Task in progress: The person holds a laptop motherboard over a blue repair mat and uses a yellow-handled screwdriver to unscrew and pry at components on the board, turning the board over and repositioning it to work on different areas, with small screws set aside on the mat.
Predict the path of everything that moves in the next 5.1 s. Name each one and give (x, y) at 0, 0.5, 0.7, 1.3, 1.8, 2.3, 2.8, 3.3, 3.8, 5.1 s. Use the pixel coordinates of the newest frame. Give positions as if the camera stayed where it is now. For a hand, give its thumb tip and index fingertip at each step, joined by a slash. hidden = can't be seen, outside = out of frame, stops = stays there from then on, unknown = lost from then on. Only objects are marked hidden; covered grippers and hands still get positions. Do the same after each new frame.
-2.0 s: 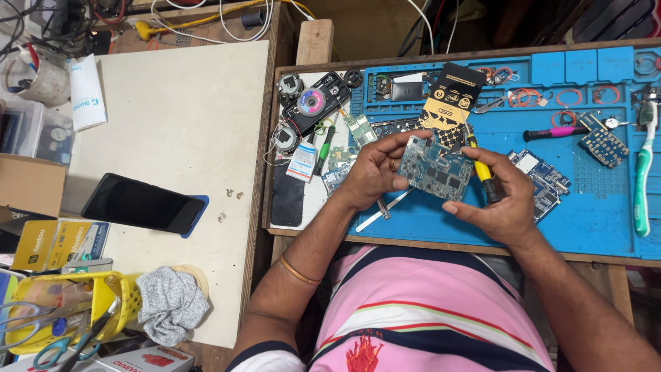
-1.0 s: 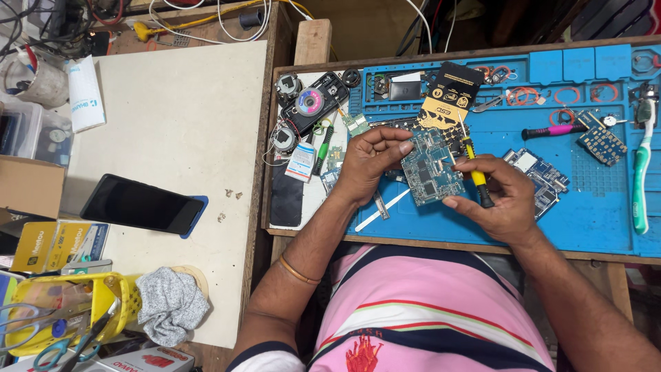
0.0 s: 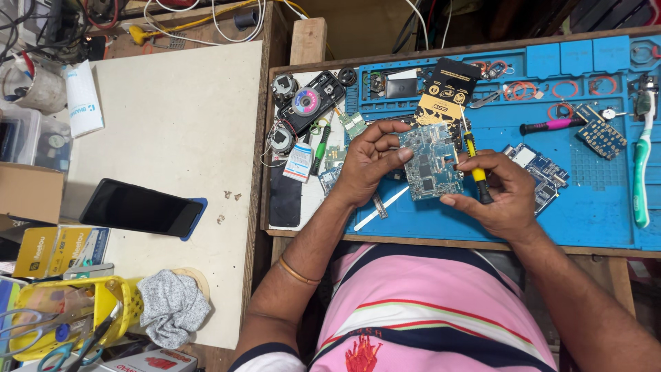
left hand: (407, 154)/(407, 128) (411, 168)/(408, 129) (412, 165)/(408, 127) (412, 170)/(414, 128) (422, 208)/(419, 120) (428, 215)/(418, 124) (429, 214)/(424, 125) (426, 215)/(419, 131) (428, 209)/(417, 124) (429, 199)/(415, 117)

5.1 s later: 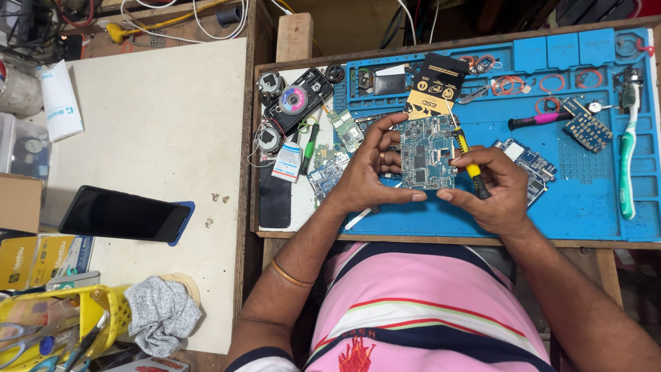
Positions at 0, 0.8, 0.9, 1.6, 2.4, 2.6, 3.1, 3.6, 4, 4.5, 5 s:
blue-green motherboard: (428, 153) (425, 155) (426, 154) (427, 158) (425, 163) (427, 159) (424, 164) (427, 165) (422, 169) (420, 166) (428, 152)
left hand: (419, 198)/(404, 115) (418, 200)/(401, 118) (418, 200)/(401, 116) (420, 207)/(408, 121) (418, 215)/(414, 123) (418, 211)/(412, 121) (416, 213)/(409, 126) (417, 217)/(416, 124) (414, 219)/(415, 130) (414, 216)/(409, 127) (416, 205)/(409, 117)
right hand: (444, 193)/(457, 164) (443, 197)/(455, 166) (443, 195)/(455, 164) (445, 199)/(457, 167) (449, 198)/(459, 167) (451, 197)/(460, 166) (449, 199)/(458, 168) (453, 199)/(460, 167) (449, 204)/(455, 173) (447, 201)/(449, 170) (462, 172)/(457, 172)

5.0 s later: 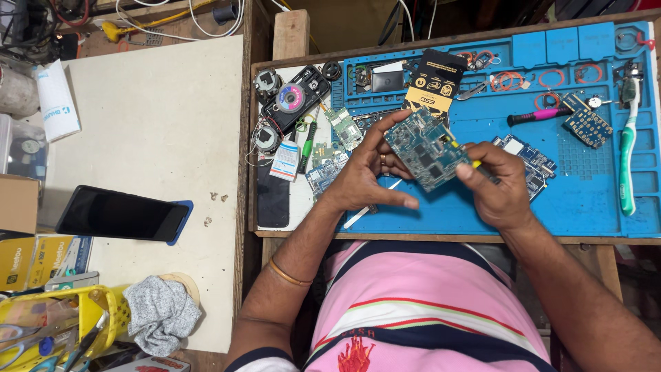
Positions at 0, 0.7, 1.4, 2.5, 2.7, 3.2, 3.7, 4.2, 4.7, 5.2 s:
blue-green motherboard: (426, 149) (441, 154) (437, 154) (447, 153) (440, 149) (446, 144) stops
yellow-handled screwdriver: (474, 163) (464, 131) (483, 154) hidden hidden hidden hidden hidden hidden hidden
left hand: (414, 203)/(406, 113) (406, 177)/(406, 133) (410, 190)/(409, 129) (403, 172)/(410, 155) (393, 148)/(399, 141) (400, 158)/(401, 138) (398, 155)/(399, 134) (397, 152)/(400, 127) (399, 153)/(407, 126) (400, 155)/(407, 131)
right hand: (460, 168)/(455, 169) (484, 149)/(477, 152) (470, 154)/(466, 158) (475, 151)/(463, 153) (456, 164)/(445, 157) stops

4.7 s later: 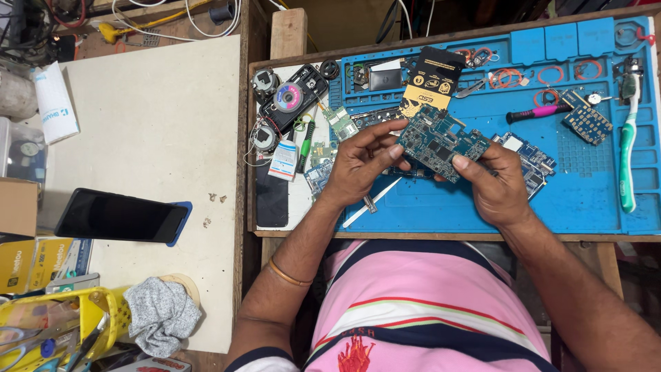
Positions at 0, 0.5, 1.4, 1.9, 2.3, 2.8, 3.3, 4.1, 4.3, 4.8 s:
blue-green motherboard: (442, 144) (443, 144) (442, 142) (441, 142) (442, 142) (442, 144) (440, 143) (435, 145) (431, 153) (425, 186)
wooden work tray with blue repair mat: (461, 134) (461, 134) (461, 134) (461, 134) (461, 134) (461, 134) (461, 134) (459, 132) (464, 133) (467, 153)
left hand: (397, 152)/(404, 124) (398, 154)/(405, 130) (396, 150)/(393, 143) (395, 149)/(395, 135) (395, 150)/(401, 129) (397, 152)/(404, 125) (394, 151)/(398, 131) (400, 44)/(386, 33) (405, 46)/(387, 35) (402, 75)/(384, 65)
right hand: (456, 160)/(444, 153) (459, 159)/(446, 154) (456, 159)/(445, 154) (456, 159)/(445, 155) (457, 158)/(444, 154) (457, 160)/(444, 156) (454, 158)/(441, 154) (450, 160)/(437, 156) (449, 165)/(435, 157) (445, 202)/(434, 190)

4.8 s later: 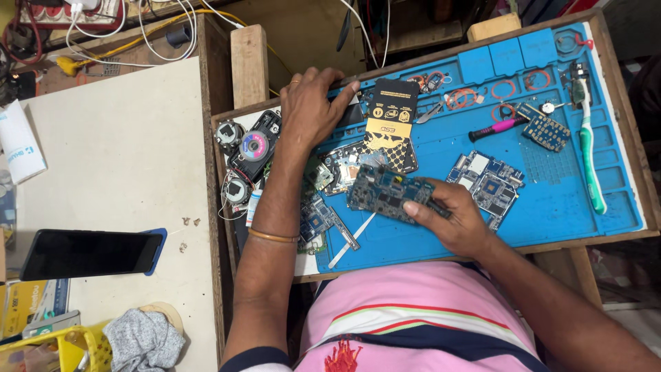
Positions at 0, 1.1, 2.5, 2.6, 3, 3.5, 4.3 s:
blue-green motherboard: (389, 194) (423, 147) (393, 143) (391, 144) (397, 146) (405, 150) (406, 153)
yellow-handled screwdriver: hidden (469, 179) (444, 161) (434, 165) (443, 177) (438, 171) (443, 176)
wooden work tray with blue repair mat: (429, 157) (414, 163) stops
left hand: (356, 87)/(340, 77) (365, 119)/(364, 92) (384, 173)/(362, 118) (381, 169)/(363, 119) (381, 169)/(369, 124) (393, 184)/(376, 129) (398, 189)/(376, 131)
right hand: (409, 209)/(399, 197) (438, 164)/(426, 157) (424, 174)/(431, 148) (418, 184)/(423, 158) (430, 180)/(429, 161) (424, 170)/(425, 158) (430, 173)/(430, 164)

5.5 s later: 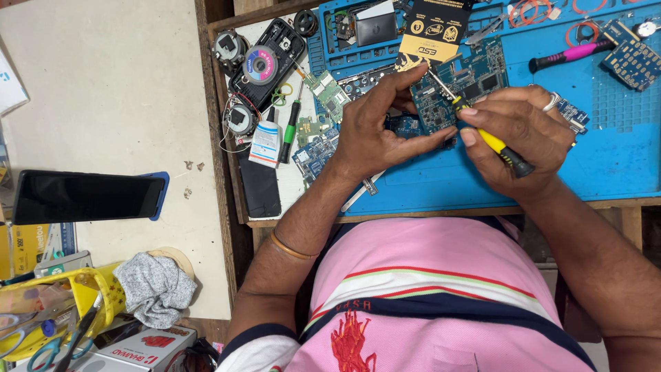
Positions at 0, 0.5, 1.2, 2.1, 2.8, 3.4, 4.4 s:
blue-green motherboard: (460, 86) (460, 85) (459, 85) (461, 86) (464, 89) (453, 68) (457, 81)
yellow-handled screwdriver: (479, 126) (479, 128) (499, 124) (512, 116) (522, 112) (585, 71) (540, 83)
left hand: (447, 136)/(425, 66) (447, 135)/(423, 66) (446, 137)/(424, 67) (447, 140)/(427, 67) (446, 143)/(429, 68) (436, 126)/(408, 53) (443, 142)/(417, 62)
right hand: (461, 125)/(467, 115) (462, 127)/(465, 117) (485, 118)/(487, 109) (500, 111)/(495, 106) (508, 106)/(505, 98) (576, 72)/(569, 64) (516, 87)/(531, 67)

